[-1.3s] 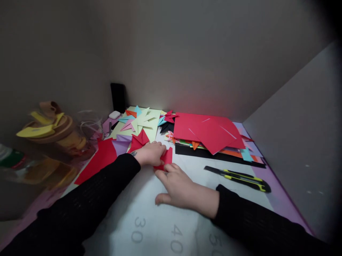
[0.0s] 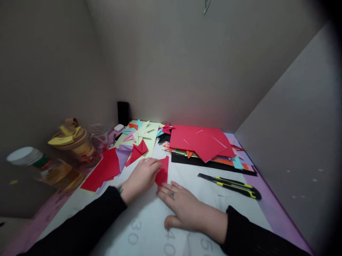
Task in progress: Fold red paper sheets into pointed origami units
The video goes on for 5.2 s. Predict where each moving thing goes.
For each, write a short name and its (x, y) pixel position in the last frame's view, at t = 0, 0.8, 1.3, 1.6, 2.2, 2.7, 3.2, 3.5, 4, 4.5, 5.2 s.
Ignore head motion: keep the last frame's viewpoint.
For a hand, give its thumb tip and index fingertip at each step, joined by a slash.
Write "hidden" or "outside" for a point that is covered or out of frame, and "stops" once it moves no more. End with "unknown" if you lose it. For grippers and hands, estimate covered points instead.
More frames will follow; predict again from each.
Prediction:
red folded origami paper: (163, 171) (160, 170) (160, 171) (161, 167) (166, 161) (161, 164) (162, 158) (163, 159) (161, 157) (158, 154) (177, 165)
left hand: (157, 171)/(162, 168) (139, 171)/(147, 160) (156, 177)/(153, 176) (156, 169)/(153, 174) (170, 167)/(169, 169) (170, 173)/(165, 169) (165, 165)/(163, 162) (168, 168)/(169, 163) (169, 168)/(170, 164) (166, 163)/(163, 159) (165, 165)/(166, 168)
right hand: (162, 230)/(156, 193) (164, 228)/(156, 194) (169, 171)/(171, 167) (167, 171)/(172, 163) (172, 168)/(172, 167) (168, 180)/(171, 177) (174, 174)/(171, 174) (171, 174)/(171, 173) (171, 171)/(177, 167) (166, 177)/(171, 171) (173, 169)/(173, 168)

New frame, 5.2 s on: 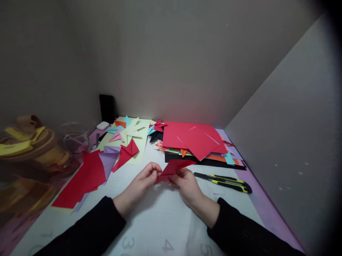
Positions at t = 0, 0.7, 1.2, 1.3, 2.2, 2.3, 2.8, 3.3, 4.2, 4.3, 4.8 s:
red folded origami paper: (173, 169) (172, 159) (173, 158) (173, 159) (183, 157) (184, 158) (186, 155) (166, 166) (152, 184) (153, 192) (163, 179)
left hand: (159, 170)/(161, 173) (157, 175)/(162, 176) (162, 174)/(156, 175) (163, 175)/(156, 175) (163, 183)/(165, 187) (163, 183)/(165, 187) (167, 181)/(166, 183) (159, 171)/(155, 179) (139, 153)/(147, 153) (148, 164)/(152, 163) (158, 174)/(154, 179)
right hand: (168, 173)/(168, 172) (168, 172)/(168, 171) (169, 171)/(170, 171) (167, 173)/(168, 175) (173, 166)/(175, 175) (173, 166)/(176, 175) (177, 161)/(180, 170) (164, 177)/(167, 182) (168, 180)/(173, 182) (167, 186)/(171, 186) (175, 168)/(177, 161)

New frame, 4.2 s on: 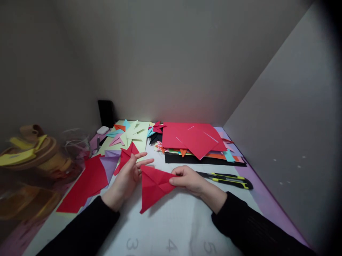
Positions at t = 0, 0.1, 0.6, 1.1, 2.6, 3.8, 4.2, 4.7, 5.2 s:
red folded origami paper: (154, 185) (155, 193) (163, 180) (164, 176) (172, 158) (162, 185) (158, 179) (142, 164) (160, 173)
left hand: (139, 156)/(147, 155) (148, 165)/(152, 164) (159, 175)/(155, 180) (155, 170)/(155, 161) (152, 165)/(141, 164) (166, 181)/(165, 180) (162, 175)/(160, 176) (147, 161)/(144, 168) (155, 167)/(158, 169)
right hand: (169, 180)/(174, 182) (168, 186)/(173, 187) (175, 168)/(177, 161) (169, 178)/(164, 169) (180, 160)/(189, 161) (166, 183)/(171, 173) (163, 189)/(168, 175) (162, 189)/(168, 176) (165, 187)/(165, 168)

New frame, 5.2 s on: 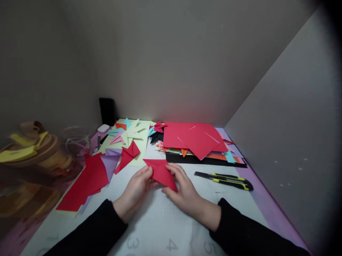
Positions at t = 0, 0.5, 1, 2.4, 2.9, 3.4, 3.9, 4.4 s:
red folded origami paper: (161, 173) (165, 174) (169, 181) (163, 168) (162, 175) (163, 176) (164, 184) (165, 185)
left hand: (156, 167)/(159, 169) (160, 170)/(157, 167) (158, 171)/(154, 163) (149, 165)/(149, 161) (156, 171)/(157, 166) (152, 174)/(158, 166) (155, 180)/(163, 177) (157, 182)/(164, 180)
right hand: (165, 187)/(166, 167) (173, 172)/(178, 159) (179, 164)/(179, 168) (172, 170)/(169, 169) (170, 173)/(167, 174) (170, 176)/(171, 180) (171, 177)/(168, 179) (171, 179)/(167, 182)

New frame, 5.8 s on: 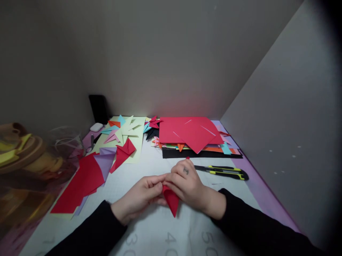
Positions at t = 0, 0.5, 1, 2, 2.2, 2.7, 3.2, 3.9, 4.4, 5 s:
red folded origami paper: (172, 196) (171, 193) (171, 186) (165, 163) (167, 163) (164, 163) (166, 166) (168, 173) (166, 168) (158, 177)
left hand: (167, 184)/(174, 178) (168, 186)/(169, 177) (167, 185)/(170, 183) (158, 180)/(163, 176) (159, 180)/(165, 176) (161, 180)/(164, 177) (160, 178)/(161, 182) (161, 174)/(162, 180) (158, 172)/(158, 176) (151, 166)/(151, 173)
right hand: (167, 180)/(167, 181) (168, 174)/(168, 175) (173, 168)/(171, 165) (164, 179)/(164, 173) (166, 176)/(165, 176) (167, 172)/(168, 177) (167, 172)/(167, 175) (166, 172)/(169, 165) (162, 174)/(168, 159) (176, 158)/(172, 156)

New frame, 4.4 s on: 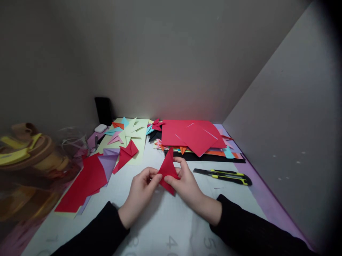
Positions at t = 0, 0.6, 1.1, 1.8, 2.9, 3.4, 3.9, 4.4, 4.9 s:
red folded origami paper: (168, 171) (161, 179) (161, 188) (159, 186) (162, 186) (166, 171) (164, 177) (173, 151) (142, 152)
left hand: (161, 174)/(160, 178) (154, 168)/(154, 174) (159, 177)/(161, 183) (155, 178)/(157, 183) (157, 175)/(158, 182) (154, 165)/(153, 162) (162, 175)/(159, 180) (160, 180)/(161, 180) (161, 197)/(163, 200)
right hand: (165, 176)/(171, 162) (179, 160)/(174, 158) (167, 176)/(165, 175) (174, 170)/(173, 170) (170, 179)/(168, 185) (169, 171)/(173, 173) (169, 168)/(174, 176) (179, 146)/(183, 153) (148, 151)/(144, 146)

